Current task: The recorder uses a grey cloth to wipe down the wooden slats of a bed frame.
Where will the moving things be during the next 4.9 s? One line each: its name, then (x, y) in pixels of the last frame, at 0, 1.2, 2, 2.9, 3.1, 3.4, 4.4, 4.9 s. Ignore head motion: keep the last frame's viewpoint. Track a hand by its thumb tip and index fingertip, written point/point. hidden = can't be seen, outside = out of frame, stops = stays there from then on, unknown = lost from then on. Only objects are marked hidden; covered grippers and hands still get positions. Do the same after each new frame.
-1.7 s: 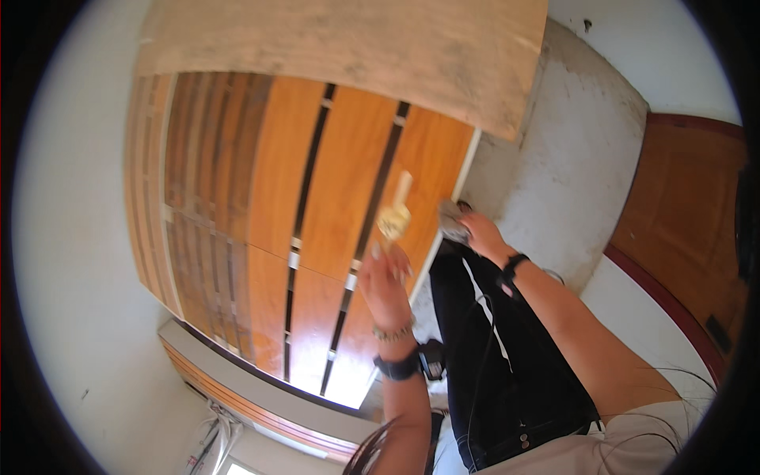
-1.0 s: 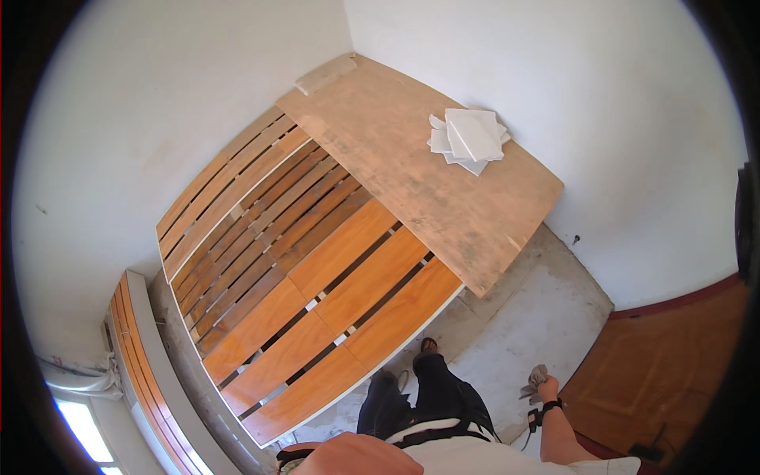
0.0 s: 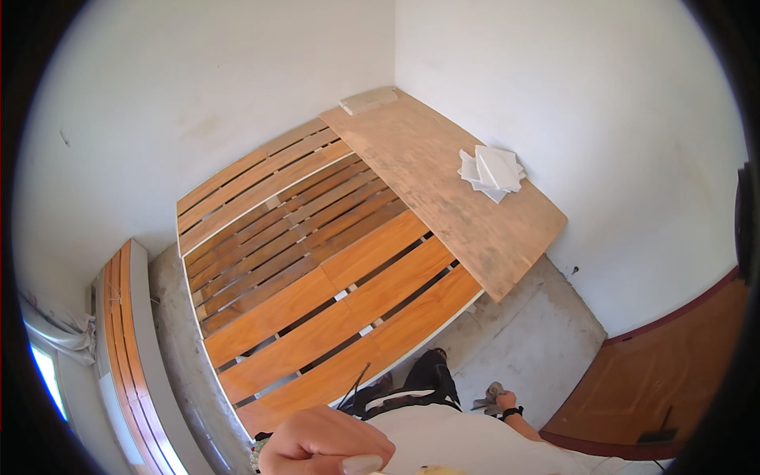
grey cloth: (490, 398) hidden hidden (469, 400) (471, 403) (474, 408) (483, 424) (498, 447)
yellow ice cream on a wooden stick: (437, 470) (412, 324) outside outside outside hidden (366, 243) (376, 267)
left hand: (358, 466)/outside (367, 329)/(348, 327) outside outside outside unknown

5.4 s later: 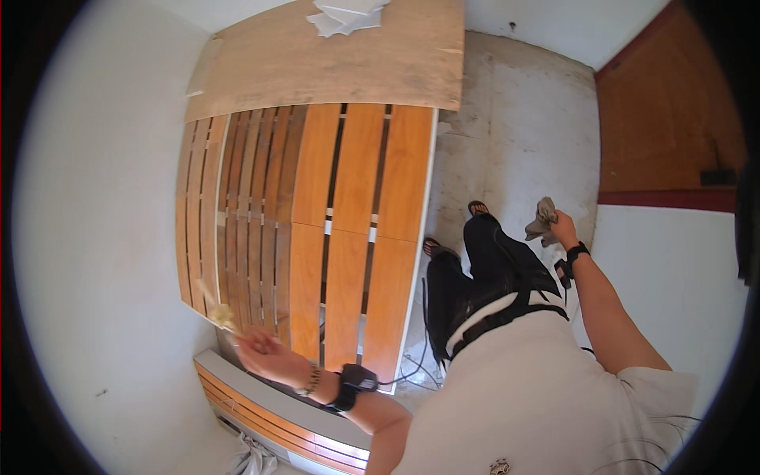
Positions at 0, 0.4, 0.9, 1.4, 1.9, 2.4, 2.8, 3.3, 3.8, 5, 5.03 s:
grey cloth: (543, 221) (520, 182) (531, 166) (557, 222) (435, 176) (391, 255) (410, 253) (343, 243) (341, 187) (345, 248) (345, 250)
yellow ice cream on a wooden stick: (220, 315) (256, 350) (199, 343) (371, 183) (360, 220) (368, 250) (354, 266) (324, 248) (339, 180) (323, 291) (321, 291)
left hand: (233, 340)/(258, 351) (277, 373)/(299, 374) (226, 362)/(255, 362) (376, 203)/(384, 217) (363, 232)/(370, 232) (367, 260)/(372, 260) (357, 275)/(361, 272) (333, 255)/(334, 251) (340, 196)/(342, 192) (336, 294)/(343, 292) (334, 294)/(341, 292)
right hand: (552, 221)/(551, 212) (528, 182)/(524, 174) (540, 165)/(535, 159) (561, 218)/(558, 214) (454, 186)/(440, 174) (399, 265)/(389, 258) (424, 256)/(413, 256) (355, 251)/(345, 245) (350, 196)/(345, 194) (356, 263)/(348, 260) (357, 262)/(349, 258)

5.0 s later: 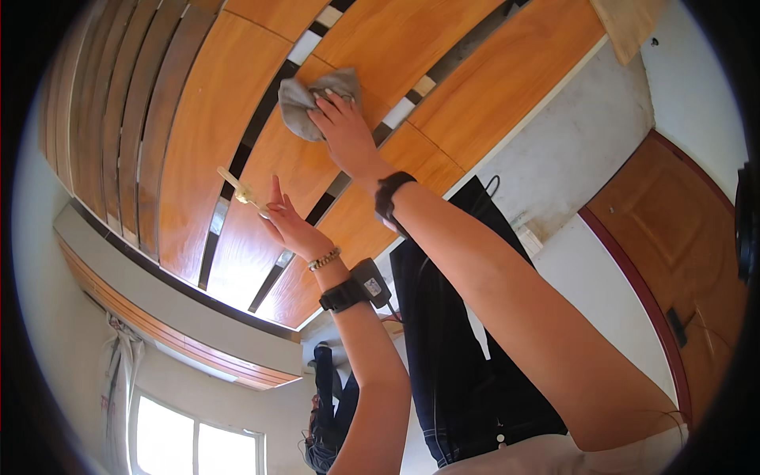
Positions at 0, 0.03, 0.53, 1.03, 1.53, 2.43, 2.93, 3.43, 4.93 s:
grey cloth: (316, 102) (316, 107) (336, 148) (479, 76) (433, 156) (502, 65) stops
yellow ice cream on a wooden stick: (242, 192) (239, 192) (283, 167) (411, 77) (420, 141) (585, 109) (703, 384) hidden (480, 45)
left hand: (271, 206)/(287, 204) (268, 205)/(283, 204) (302, 185)/(298, 171) (407, 112)/(410, 105) (422, 167)/(417, 154) (549, 137)/(566, 127) (669, 387)/(667, 393) unknown
right hand: (326, 144)/(312, 131) (330, 142)/(317, 128) (358, 172)/(336, 164) (491, 112)/(484, 81) (438, 188)/(438, 160) (498, 90)/(503, 68) (486, 91)/(498, 66) stops

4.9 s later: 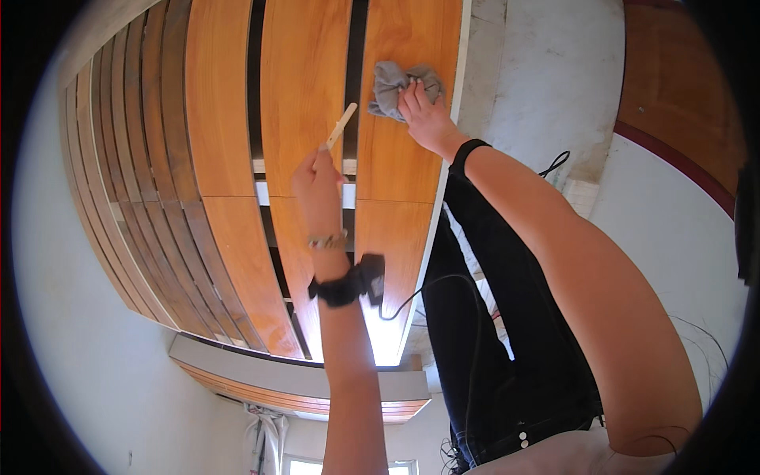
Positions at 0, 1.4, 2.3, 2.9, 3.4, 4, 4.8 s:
grey cloth: (401, 93) (452, 110) (318, 196) (316, 195) (323, 191) (322, 189) (421, 120)
left hand: (323, 146)/(336, 168) (446, 167)/(440, 135) (346, 303)/(353, 294) (434, 353)/(438, 342) (391, 282)/(386, 282) (327, 210)/(314, 184) (450, 131)/(429, 112)
right hand: (412, 117)/(403, 91) (478, 132)/(452, 116) (348, 204)/(325, 210) (344, 206)/(319, 212) (351, 214)/(324, 210) (357, 217)/(336, 205) (453, 138)/(438, 117)

